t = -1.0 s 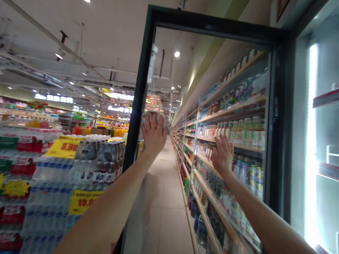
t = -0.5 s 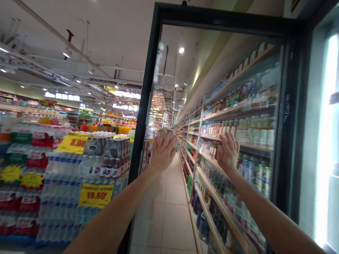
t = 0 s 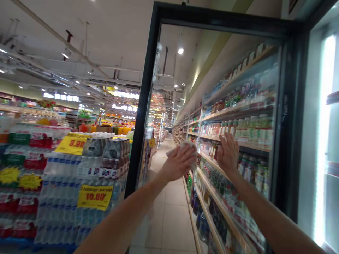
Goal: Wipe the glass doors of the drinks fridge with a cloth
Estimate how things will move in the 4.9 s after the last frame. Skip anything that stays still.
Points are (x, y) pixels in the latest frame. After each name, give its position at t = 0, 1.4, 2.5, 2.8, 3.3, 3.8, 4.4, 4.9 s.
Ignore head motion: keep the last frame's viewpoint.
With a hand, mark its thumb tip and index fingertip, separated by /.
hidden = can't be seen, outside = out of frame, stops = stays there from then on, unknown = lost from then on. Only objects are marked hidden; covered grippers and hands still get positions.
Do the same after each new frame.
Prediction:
white cleaning cloth: (186, 153) (173, 172) (191, 155) (186, 145) (188, 144) (187, 135) (257, 142) (258, 157)
left hand: (188, 164)/(193, 154) (174, 183)/(181, 174) (189, 164)/(197, 155) (188, 158)/(194, 148) (189, 155)/(195, 146) (189, 148)/(188, 129) unknown
right hand: (219, 146)/(219, 136) (220, 146)/(219, 136) (221, 146)/(220, 136) (221, 146)/(220, 137) (222, 146)/(220, 137) (192, 144)/(193, 128) (240, 141)/(249, 133) (238, 154)/(245, 143)

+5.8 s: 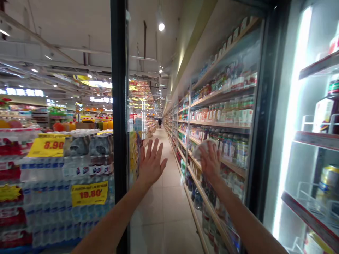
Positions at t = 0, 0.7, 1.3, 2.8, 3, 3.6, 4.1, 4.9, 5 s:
white cleaning cloth: (207, 150) (230, 162) (216, 164) (233, 158) (196, 161) (199, 157) (205, 162) (220, 155) (189, 167)
right hand: (202, 159)/(199, 148) (218, 166)/(218, 155) (206, 171)/(207, 161) (221, 160)/(224, 149) (193, 168)/(188, 159) (197, 163)/(193, 155) (202, 167)/(201, 158) (209, 162)/(209, 152) (189, 176)/(184, 168)

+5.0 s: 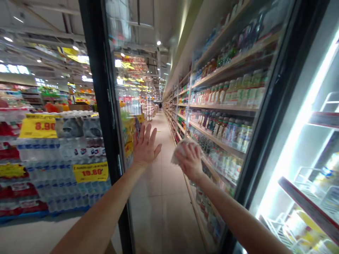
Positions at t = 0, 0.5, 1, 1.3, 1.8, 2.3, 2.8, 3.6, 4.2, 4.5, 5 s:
white cleaning cloth: (185, 150) (202, 149) (213, 139) (231, 139) (234, 128) (234, 122) (213, 120) (232, 94) (206, 95) (224, 101) (203, 96)
right hand: (185, 159)/(180, 152) (199, 155)/(197, 146) (204, 146)/(204, 136) (219, 143)/(220, 134) (225, 133)/(227, 123) (225, 125)/(228, 116) (206, 127)/(206, 116) (219, 101)/(223, 90) (199, 105)/(199, 93) (212, 107)/(213, 96) (200, 103)/(198, 92)

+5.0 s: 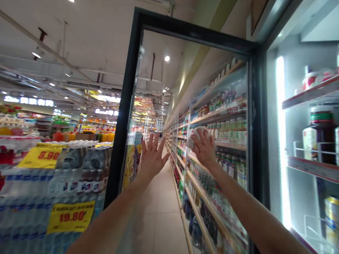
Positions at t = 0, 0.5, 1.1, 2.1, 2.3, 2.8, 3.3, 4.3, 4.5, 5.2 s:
white cleaning cloth: (199, 138) (187, 144) (214, 151) (217, 167) (218, 163) (224, 166) (233, 175) (240, 180) (204, 180) (214, 186)
left hand: (168, 153)/(165, 138) (168, 153)/(164, 138) (168, 153)/(165, 138) (168, 153)/(165, 138) (168, 153)/(165, 138) (168, 153)/(165, 138) (168, 153)/(165, 138) (167, 173)/(167, 159) stops
right hand: (197, 143)/(195, 135) (187, 149)/(182, 142) (208, 157)/(207, 147) (209, 174)/(209, 163) (207, 170)/(209, 159) (213, 171)/(215, 160) (220, 177)/(223, 166) (227, 182)/(231, 171) (201, 187)/(199, 175) (208, 193)/(205, 181)

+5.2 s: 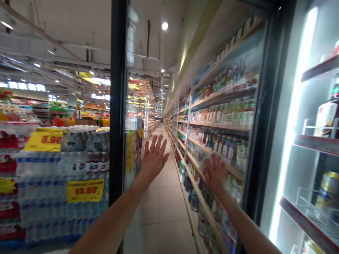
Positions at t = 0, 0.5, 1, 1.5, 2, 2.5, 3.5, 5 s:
white cleaning cloth: (213, 164) (200, 165) (186, 139) (197, 143) (193, 138) (176, 132) (176, 170) (174, 127)
left hand: (167, 152)/(167, 140) (166, 152)/(166, 139) (165, 153)/(166, 141) (165, 153)/(166, 142) (171, 152)/(172, 139) (179, 133)/(177, 120) (176, 174)/(185, 167) (180, 139)/(182, 125)
right hand: (207, 170)/(205, 160) (195, 171)/(191, 161) (188, 146)/(183, 137) (196, 149)/(193, 140) (190, 146)/(189, 133) (206, 144)/(209, 132) (204, 145)/(205, 134) (206, 146)/(207, 134)

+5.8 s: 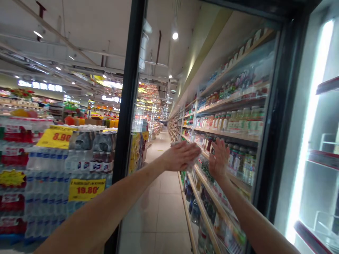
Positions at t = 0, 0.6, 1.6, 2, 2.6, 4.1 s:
white cleaning cloth: (189, 153) (150, 128) (168, 121) (176, 126) (187, 140) (188, 142)
left hand: (188, 159)/(197, 148) (159, 141)/(161, 127) (177, 135)/(177, 120) (184, 140)/(186, 125) (191, 153)/(195, 139) (185, 160)/(184, 141)
right hand: (211, 154)/(212, 142) (211, 154)/(211, 143) (211, 154)/(211, 143) (211, 154)/(210, 143) (212, 155)/(215, 142) (185, 155)/(184, 142)

